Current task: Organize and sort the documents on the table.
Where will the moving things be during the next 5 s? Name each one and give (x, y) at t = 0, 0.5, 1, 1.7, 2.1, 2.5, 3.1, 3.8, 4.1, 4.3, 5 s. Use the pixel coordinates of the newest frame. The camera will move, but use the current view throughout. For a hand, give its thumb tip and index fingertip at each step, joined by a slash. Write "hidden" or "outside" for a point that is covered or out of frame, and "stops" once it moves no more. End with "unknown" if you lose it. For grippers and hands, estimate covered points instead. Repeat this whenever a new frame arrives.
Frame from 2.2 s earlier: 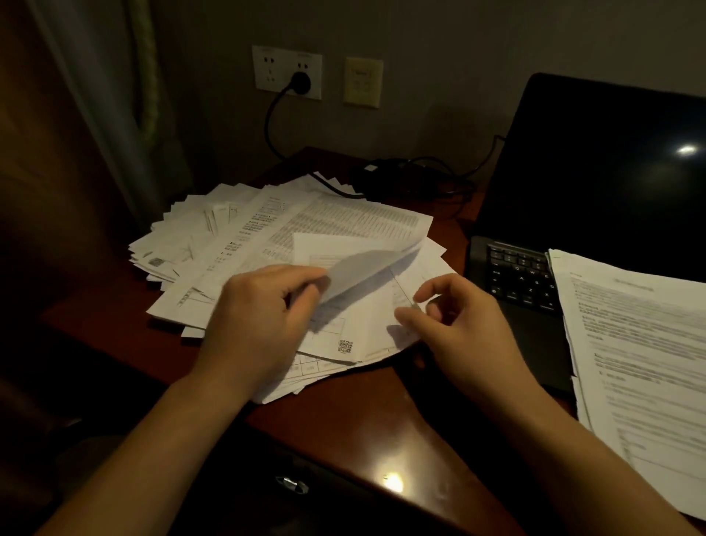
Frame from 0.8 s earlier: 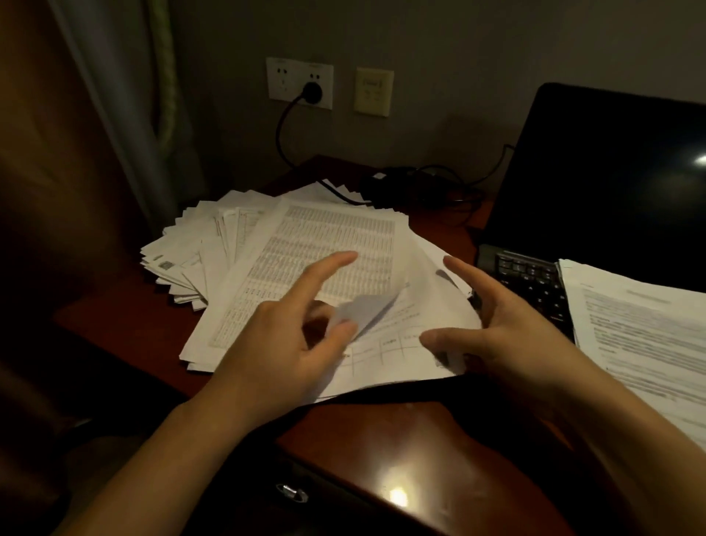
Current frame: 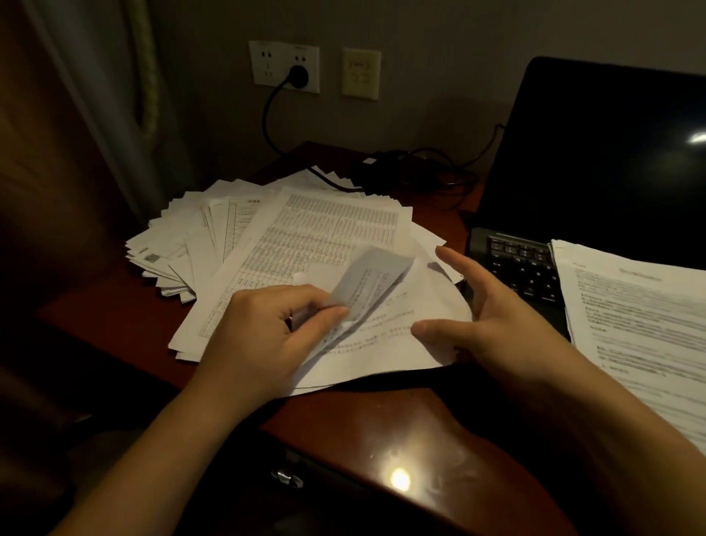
left hand: (339, 306)/(346, 303) (361, 341)/(364, 314) (347, 310)/(337, 283) (326, 311)/(360, 261) (358, 350)/(364, 318) (332, 311)/(352, 258) (342, 318)/(344, 326) (372, 379)/(362, 331) (338, 316)/(357, 276) (354, 340)/(371, 308) (340, 315)/(341, 284)
right hand: (411, 334)/(432, 238) (401, 309)/(437, 235) (407, 323)/(433, 241) (408, 321)/(433, 242) (401, 307)/(437, 236) (414, 316)/(439, 240) (422, 308)/(447, 240) (407, 310)/(438, 246) (417, 310)/(442, 244) (415, 311)/(441, 243) (429, 295)/(451, 235)

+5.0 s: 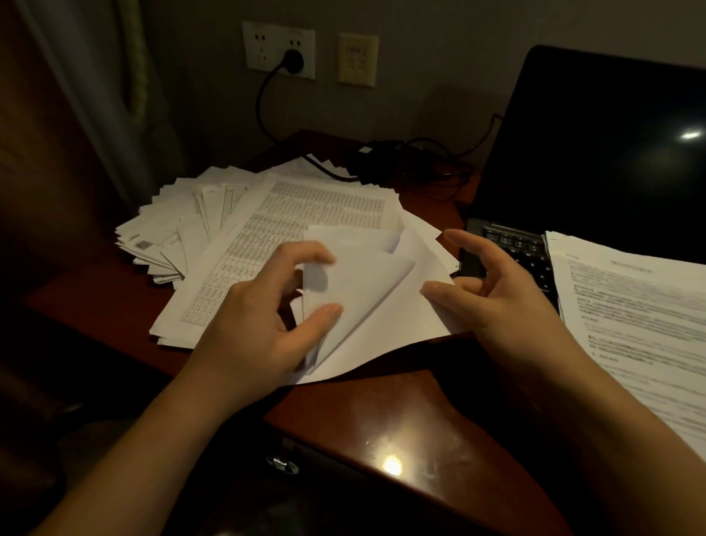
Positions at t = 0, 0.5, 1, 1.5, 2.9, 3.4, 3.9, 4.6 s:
sheaf of papers with dense text table: (303, 243) (318, 263) (379, 283) (415, 105) (366, 116) (591, 310) (689, 364) (653, 330)
left hand: (337, 304)/(339, 271) (350, 318)/(329, 202) (334, 243)/(339, 197) (304, 98)/(317, 94) (258, 96)/(276, 87) (493, 252)/(509, 270) (604, 304)/(609, 270) (578, 314)/(538, 252)
right hand: (426, 284)/(448, 224) (465, 233)/(428, 241) (442, 280)/(447, 247) (496, 168)/(499, 149) (445, 138)/(443, 105) (698, 309)/(670, 312) outside (628, 321)/(624, 292)

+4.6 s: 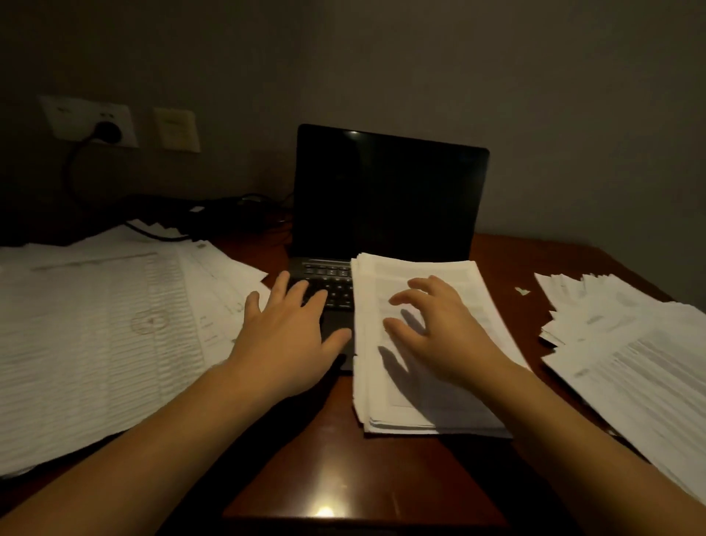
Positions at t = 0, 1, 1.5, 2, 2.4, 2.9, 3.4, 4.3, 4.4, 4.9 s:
sheaf of papers with red-stamped form: (94, 337) (94, 337) (89, 315) (94, 312) (80, 324) (91, 312) (82, 312) (89, 312) (89, 313) (81, 312)
left hand: (350, 320)/(325, 278) (130, 354)/(136, 307) (110, 349)/(124, 367) (112, 363)/(131, 301) (99, 381)/(158, 327) (99, 364)/(136, 302) (143, 372)/(157, 332) (124, 352)/(143, 327) (142, 368)/(150, 341) (108, 342)/(101, 318)
right hand: (383, 317)/(386, 295) (180, 357)/(185, 306) (217, 299)/(219, 276) (209, 334)/(224, 290) (202, 349)/(214, 284) (203, 338)/(214, 281) (196, 336)/(219, 271) (179, 331)/(204, 276) (176, 332)/(203, 278) (188, 328)/(208, 274)

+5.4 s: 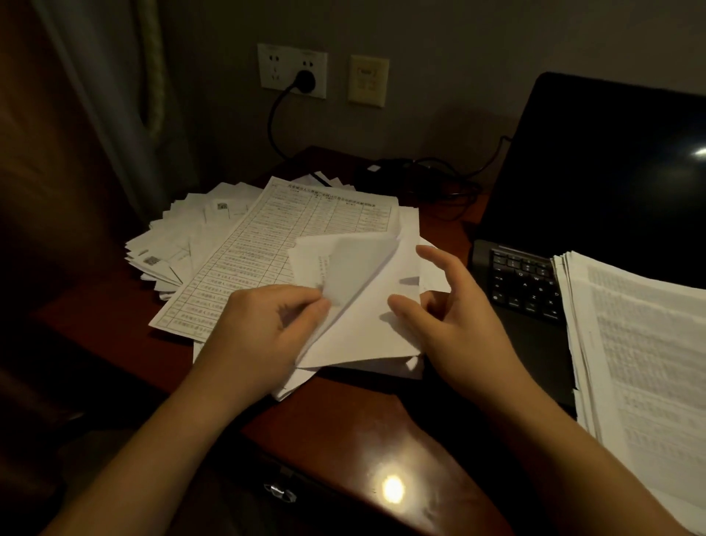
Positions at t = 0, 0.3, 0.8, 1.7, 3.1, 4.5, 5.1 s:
sheaf of papers with red-stamped form: (303, 263) (309, 265) (306, 265) (308, 266) (344, 284) (378, 156) (420, 198)
left hand: (323, 303)/(330, 299) (326, 303)/(322, 302) (356, 361)/(360, 309) (320, 303)/(332, 234) (361, 369)/(351, 237) (257, 96)/(265, 89) (313, 190)/(336, 192)
right hand: (391, 296)/(415, 239) (399, 300)/(421, 237) (393, 293)/(418, 246) (432, 277)/(445, 233) (412, 281)/(403, 272) (453, 102)/(458, 98) (467, 221)/(461, 207)

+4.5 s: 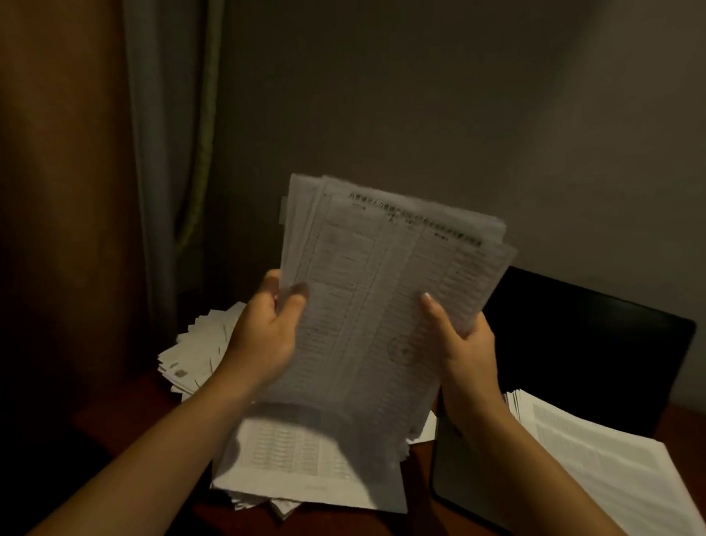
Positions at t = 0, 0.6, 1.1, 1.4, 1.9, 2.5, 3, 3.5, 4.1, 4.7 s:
sheaf of papers with red-stamped form: (375, 315) (406, 350) (608, 494) outside (551, 487) stops
sheaf of papers with gray shaded table: (309, 448) (309, 448) (309, 448) (309, 448) (309, 448) (309, 448) (309, 448) (309, 448) (331, 433) (310, 412)
left hand: (305, 282)/(310, 278) (330, 339)/(345, 340) (500, 417)/(506, 416) (562, 478)/(554, 415) (557, 484)/(542, 459) (476, 460)/(462, 410) (353, 425)/(342, 379) (361, 422)/(355, 386) (360, 444)/(356, 415) (340, 440)/(341, 396)
right hand: (426, 302)/(428, 290) (436, 372)/(431, 360) (615, 476)/(603, 459) outside outside/(675, 520) (493, 467)/(482, 443) (388, 414)/(385, 393) (392, 426)/(408, 389) (410, 404)/(408, 412) (345, 366)/(344, 349)

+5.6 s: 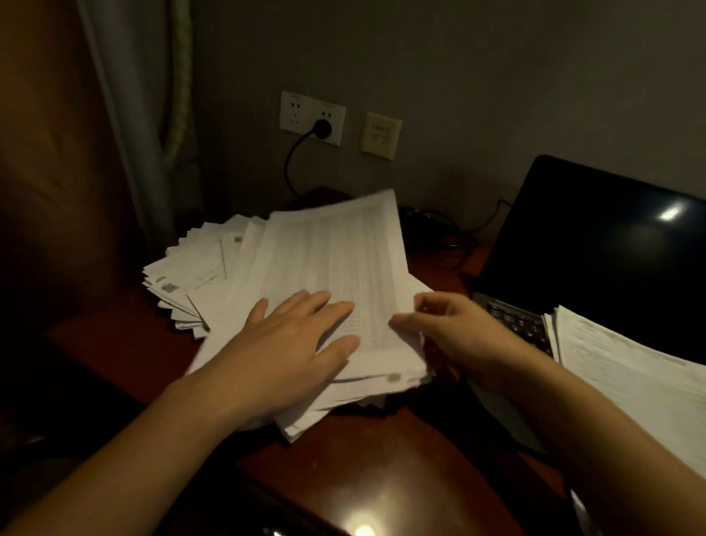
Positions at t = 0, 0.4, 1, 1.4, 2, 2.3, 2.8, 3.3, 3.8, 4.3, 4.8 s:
sheaf of papers with gray shaded table: (325, 287) (319, 305) (338, 310) (338, 310) (330, 310) (321, 311) stops
left hand: (356, 333)/(355, 293) (370, 395)/(349, 309) (373, 406)/(377, 335) (342, 370)/(363, 350) (369, 384)/(379, 326) (343, 350)/(365, 278) (351, 367)/(355, 352) (360, 385)/(369, 350) (344, 359)/(340, 368) (362, 399)/(368, 345) (334, 346)/(343, 275)
right hand: (389, 320)/(396, 328) (393, 356)/(381, 358) (399, 354)/(397, 364) (395, 352)/(403, 375) (412, 342)/(402, 356) (402, 372)/(401, 322) (395, 368)/(421, 301) (385, 369)/(418, 299) (393, 384)/(412, 299) (385, 370)/(418, 299) (392, 378)/(415, 299)

